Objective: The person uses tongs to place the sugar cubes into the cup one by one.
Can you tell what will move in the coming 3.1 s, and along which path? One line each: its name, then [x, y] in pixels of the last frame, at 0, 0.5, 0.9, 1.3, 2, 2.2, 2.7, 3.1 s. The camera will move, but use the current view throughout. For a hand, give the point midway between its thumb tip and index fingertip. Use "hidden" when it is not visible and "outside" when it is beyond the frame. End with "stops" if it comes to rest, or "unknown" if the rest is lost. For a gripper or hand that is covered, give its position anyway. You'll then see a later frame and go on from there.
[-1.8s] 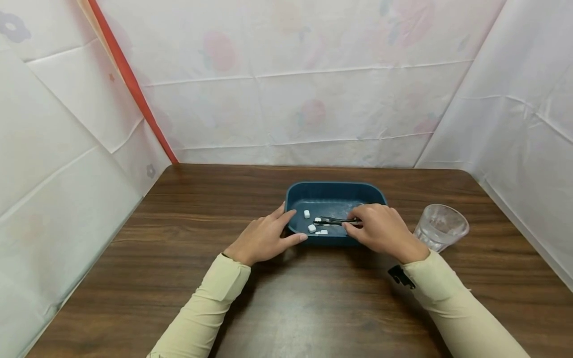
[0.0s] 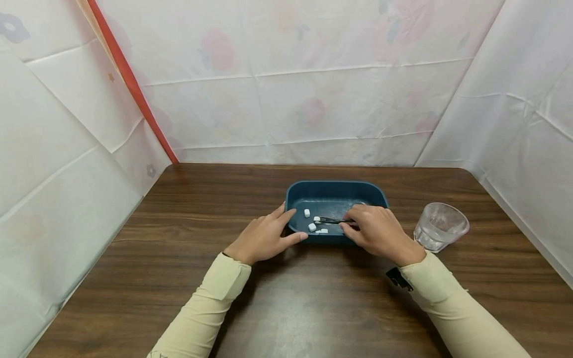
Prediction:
metal tongs: [337, 221] [341, 218] [344, 217] [348, 215] [356, 215] [360, 217] [371, 215] [383, 211]
white sugar cube: [317, 219] [321, 216] [324, 215] [328, 212] [337, 213] [339, 214] [350, 212] [361, 207]
right hand: [335, 226] [338, 223] [342, 222] [347, 220] [356, 220] [359, 221] [373, 219] [387, 216]

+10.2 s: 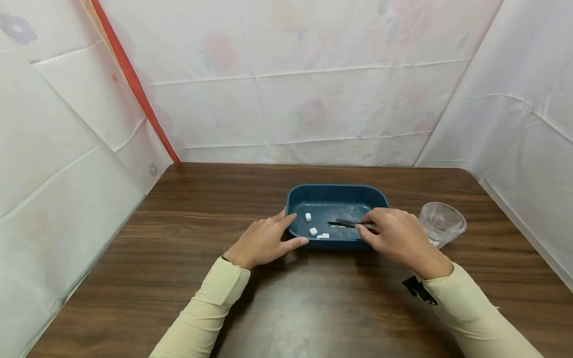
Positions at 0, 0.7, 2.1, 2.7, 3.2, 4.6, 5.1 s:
metal tongs: [352, 225] [343, 227] [332, 231] [333, 232] [333, 232] [339, 229] [339, 229]
right hand: [352, 229] [344, 230] [332, 236] [332, 237] [333, 236] [336, 234] [337, 234]

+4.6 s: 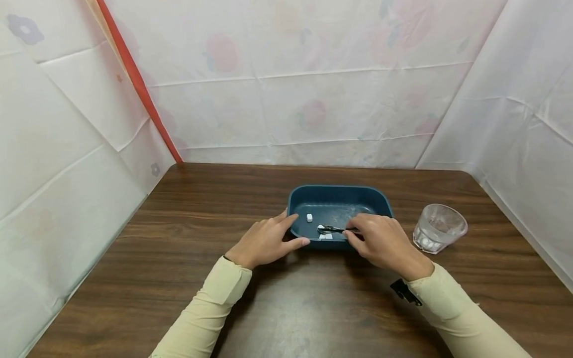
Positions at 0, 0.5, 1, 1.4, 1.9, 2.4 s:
metal tongs: [340, 230] [340, 230] [345, 227] [352, 223] [360, 218] [369, 214]
white sugar cube: [321, 227] [321, 227] [325, 224] [330, 218] [338, 213] [347, 208]
right hand: [337, 235] [338, 234] [342, 231] [350, 226] [359, 222] [371, 217]

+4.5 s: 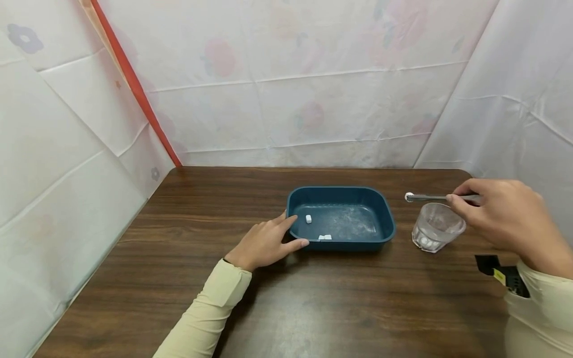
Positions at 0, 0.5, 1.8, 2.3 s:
metal tongs: [441, 198] [455, 203] [455, 213] [451, 214]
white sugar cube: [409, 196] [422, 202] [428, 217] hidden
right hand: [447, 200] [460, 203] [458, 210] [452, 211]

